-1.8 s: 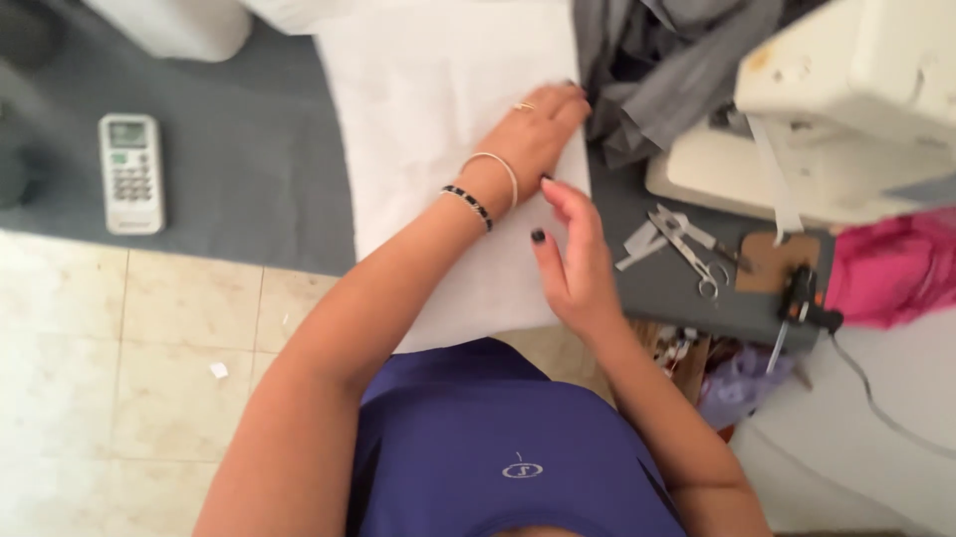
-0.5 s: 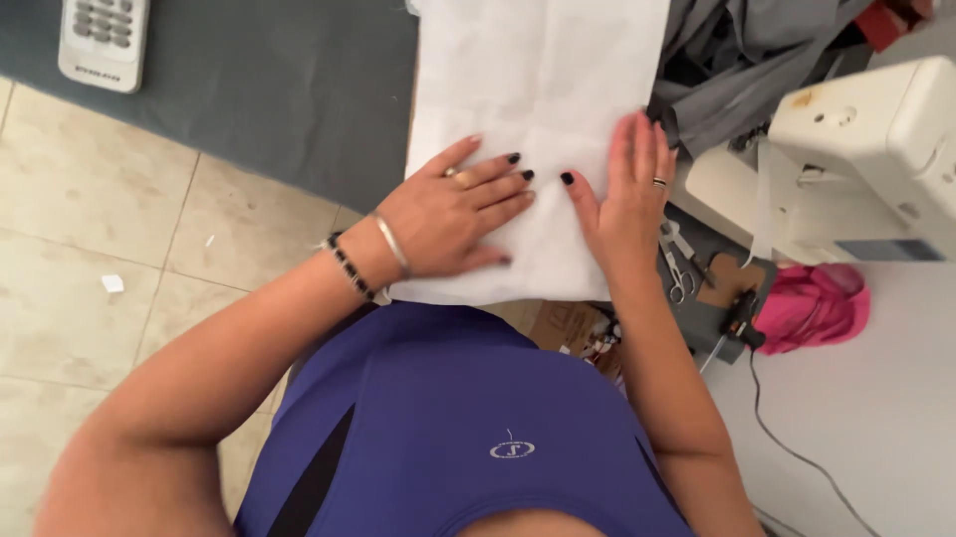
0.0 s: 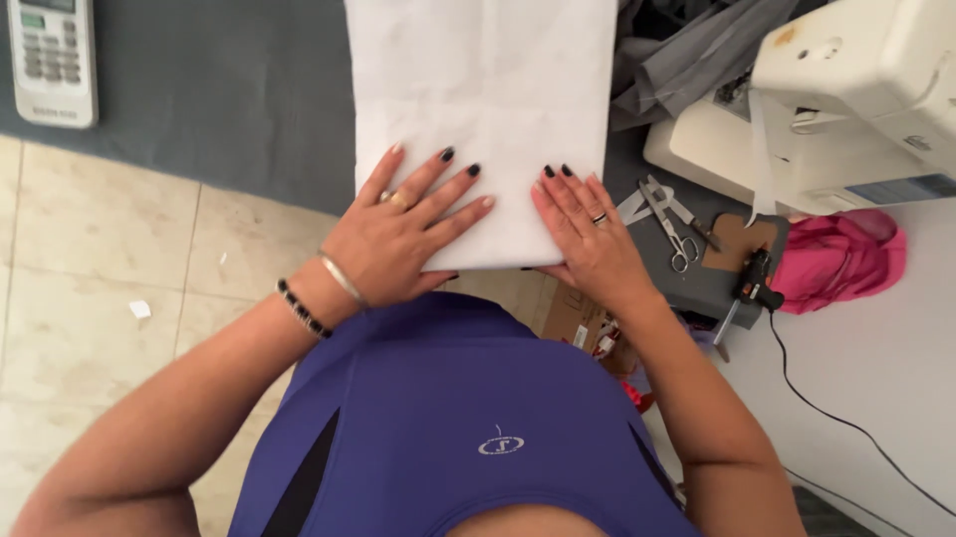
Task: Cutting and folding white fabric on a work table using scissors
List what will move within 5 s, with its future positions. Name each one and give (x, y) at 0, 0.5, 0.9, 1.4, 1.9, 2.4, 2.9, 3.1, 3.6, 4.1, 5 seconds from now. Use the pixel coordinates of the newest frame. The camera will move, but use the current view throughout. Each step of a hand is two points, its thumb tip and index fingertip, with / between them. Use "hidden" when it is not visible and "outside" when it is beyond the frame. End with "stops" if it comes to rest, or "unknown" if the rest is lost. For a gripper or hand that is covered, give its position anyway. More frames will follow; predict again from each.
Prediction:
folded white fabric: (481, 112) (469, 120) (477, 138) outside (499, 100) (490, 113) (491, 114) (489, 113) (490, 113) (507, 124) (468, 117)
left hand: (448, 275)/(490, 203) (452, 280)/(492, 215) (445, 182)/(452, 125) outside (357, 211)/(382, 221) (374, 263)/(366, 214) (375, 248)/(360, 235) (364, 230)/(359, 224) (377, 247)/(367, 250) (366, 203)/(332, 179) (363, 185)/(352, 162)
right hand: (521, 263)/(532, 194) (483, 76)/(482, 11) outside outside (599, 267)/(584, 258) (562, 265)/(562, 257) (559, 265)/(556, 256) (557, 267)/(555, 256) (552, 268)/(552, 255) (542, 300)/(544, 297) (668, 269)/(686, 235)

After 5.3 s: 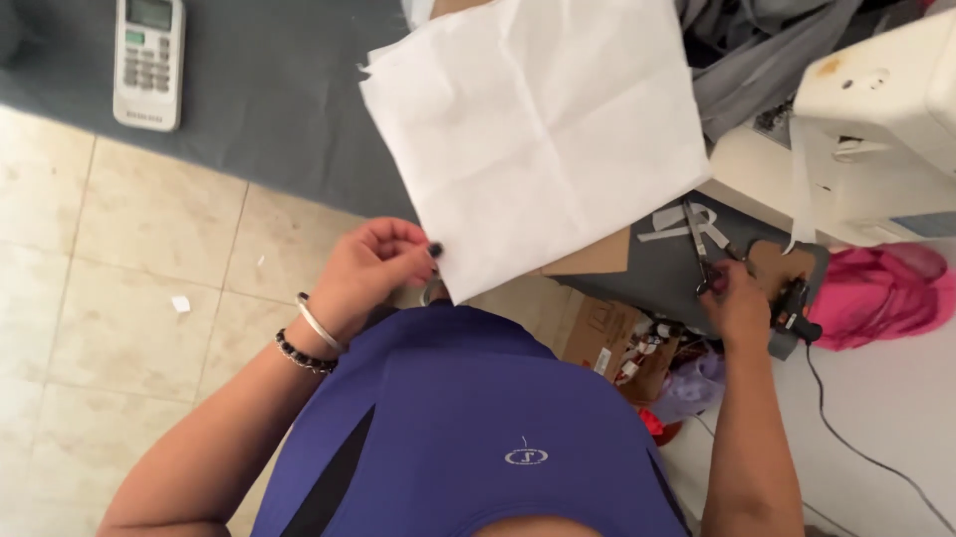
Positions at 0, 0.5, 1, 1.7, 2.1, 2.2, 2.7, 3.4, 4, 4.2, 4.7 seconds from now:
metal scissors: (699, 254) hidden hidden (474, 302) (474, 302) (468, 299) (426, 339) (437, 464) (480, 332) (465, 336) (524, 340)
left hand: (430, 254)/(423, 237) (446, 252)/(441, 247) (408, 277)/(417, 314) (351, 385)/(361, 341) (311, 352)/(329, 319) (325, 340)/(341, 310) (346, 363)/(364, 335) (394, 459)/(395, 423) (488, 318)/(511, 288) (479, 302)/(496, 282) (399, 189)/(410, 229)
right hand: (705, 292)/(718, 263) (693, 321)/(708, 295) (657, 299)/(692, 278) (466, 358)/(469, 355) (458, 313)/(467, 312) (454, 306)/(466, 307) (430, 336)/(427, 337) (463, 465)/(459, 457) (481, 371)/(468, 349) (461, 403)/(442, 362) (501, 394)/(510, 376)

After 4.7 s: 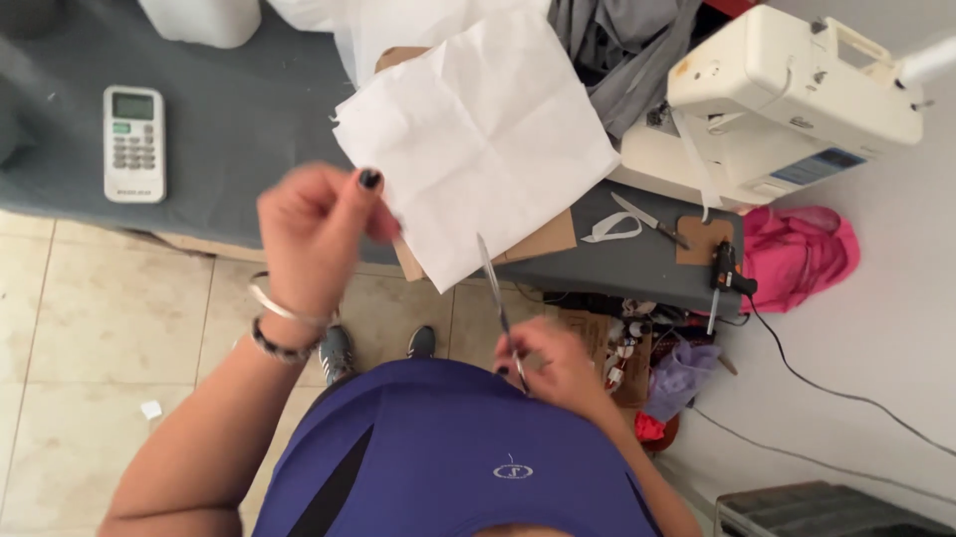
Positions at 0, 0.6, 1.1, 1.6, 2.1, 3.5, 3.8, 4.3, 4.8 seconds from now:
metal scissors: (502, 313) (524, 307) (502, 340) (516, 337) (504, 346) (493, 346) (481, 347) (499, 342) (506, 347)
left hand: (371, 179)/(385, 212) (481, 305)/(478, 282) (429, 339)/(434, 330) (377, 335)/(376, 330) (433, 340)/(429, 335) (416, 341)/(411, 342) (398, 346)/(382, 354) (422, 343)/(417, 341) (390, 358)/(401, 351)
right hand: (493, 367)/(498, 353) (504, 339)/(553, 314) (493, 363)/(538, 341) (499, 368)/(547, 350) (497, 380)/(537, 359) (497, 369)/(536, 352) (495, 373)/(530, 353) (501, 365)/(542, 348) (504, 366)/(543, 353)

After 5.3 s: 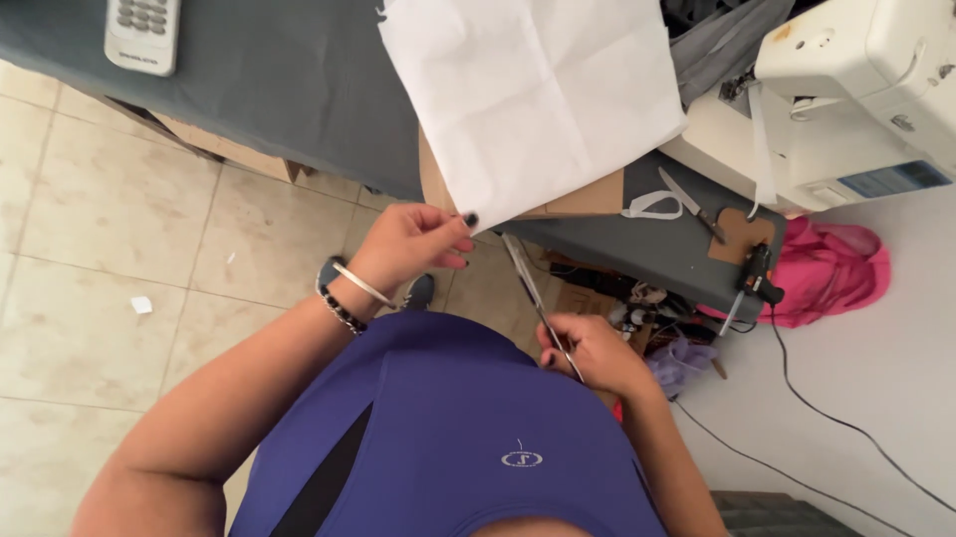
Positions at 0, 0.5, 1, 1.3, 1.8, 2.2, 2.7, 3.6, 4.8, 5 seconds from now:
folded white fabric: (532, 87) (514, 103) (508, 112) (506, 113) (494, 115) (497, 120) stops
metal scissors: (538, 306) (512, 301) (512, 299) (515, 300) (513, 298) (508, 296) (497, 281) (505, 278) (503, 255) (502, 255)
left hand: (468, 224)/(467, 231) (478, 261)/(478, 264) (481, 265)/(475, 272) (481, 267)/(475, 274) (466, 255)/(465, 265) (452, 231)/(452, 236) (460, 242)/(462, 247) (452, 227)/(455, 234) (430, 192)/(439, 204) (430, 186)/(436, 196)
right hand: (529, 359)/(542, 351) (508, 344)/(522, 353) (506, 340)/(518, 348) (509, 340)/(518, 350) (513, 340)/(522, 351) (506, 343)/(517, 353) (491, 313)/(503, 331) (504, 312)/(520, 332) (501, 288)/(540, 319) (502, 286)/(541, 316)

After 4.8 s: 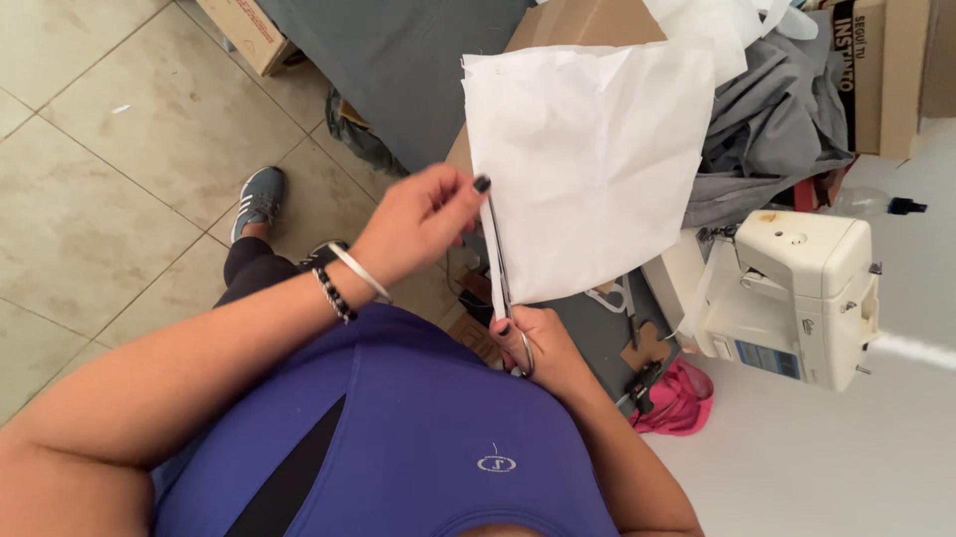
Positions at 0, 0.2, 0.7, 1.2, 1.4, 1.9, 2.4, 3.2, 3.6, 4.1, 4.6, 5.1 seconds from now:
folded white fabric: (586, 167) (585, 167) (583, 170) (580, 169) (581, 166) (576, 170) (578, 172) (570, 173) (566, 183) (578, 184) stops
metal scissors: (503, 286) (504, 286) (530, 300) (505, 263) (503, 261) (503, 261) (499, 257) (523, 302) (621, 168) (604, 156) (552, 270) (522, 278)
left hand: (477, 193)/(476, 208) (478, 186)/(475, 199) (471, 183)/(470, 194) (479, 207)/(482, 217) (477, 205)/(482, 217) (473, 201)/(476, 218) (459, 155)/(460, 178) (487, 157)/(465, 151) (472, 152)/(461, 155) (474, 164)/(473, 161) (467, 175)/(470, 183) (467, 174)/(467, 195)
right hand: (490, 318)/(506, 363) (495, 317)/(509, 361) (525, 322)/(542, 367) (495, 288)/(498, 330) (495, 288)/(502, 328) (494, 292)/(505, 332) (495, 281)/(502, 325) (533, 338)/(542, 371) (583, 209)/(572, 197) (575, 185)/(607, 152) (566, 307)/(552, 335) (520, 291)/(528, 338)

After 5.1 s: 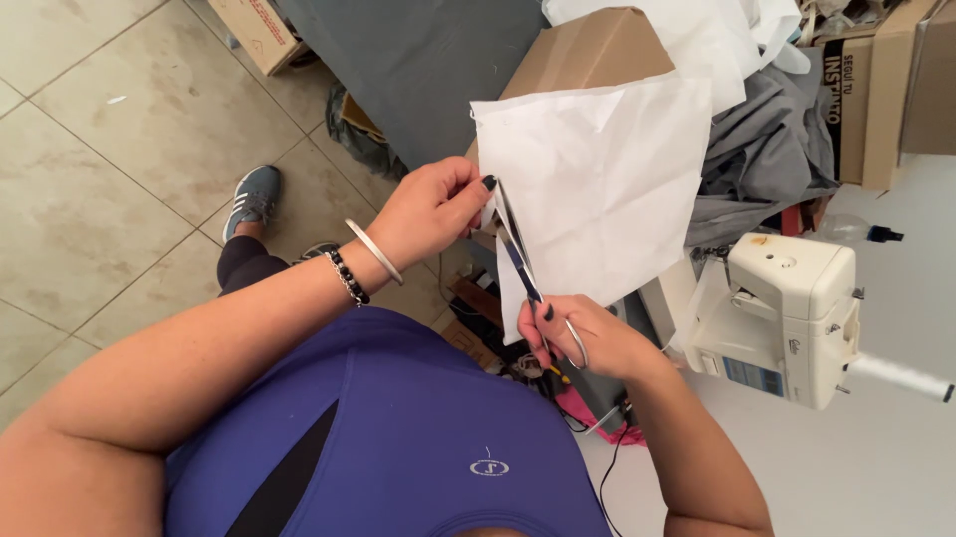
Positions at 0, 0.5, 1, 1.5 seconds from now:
metal scissors: (533, 291) (514, 266) (513, 247) (508, 229)
right hand: (533, 304)/(536, 350) (511, 291)/(521, 334) (510, 276)/(519, 322) (506, 251)/(517, 303)

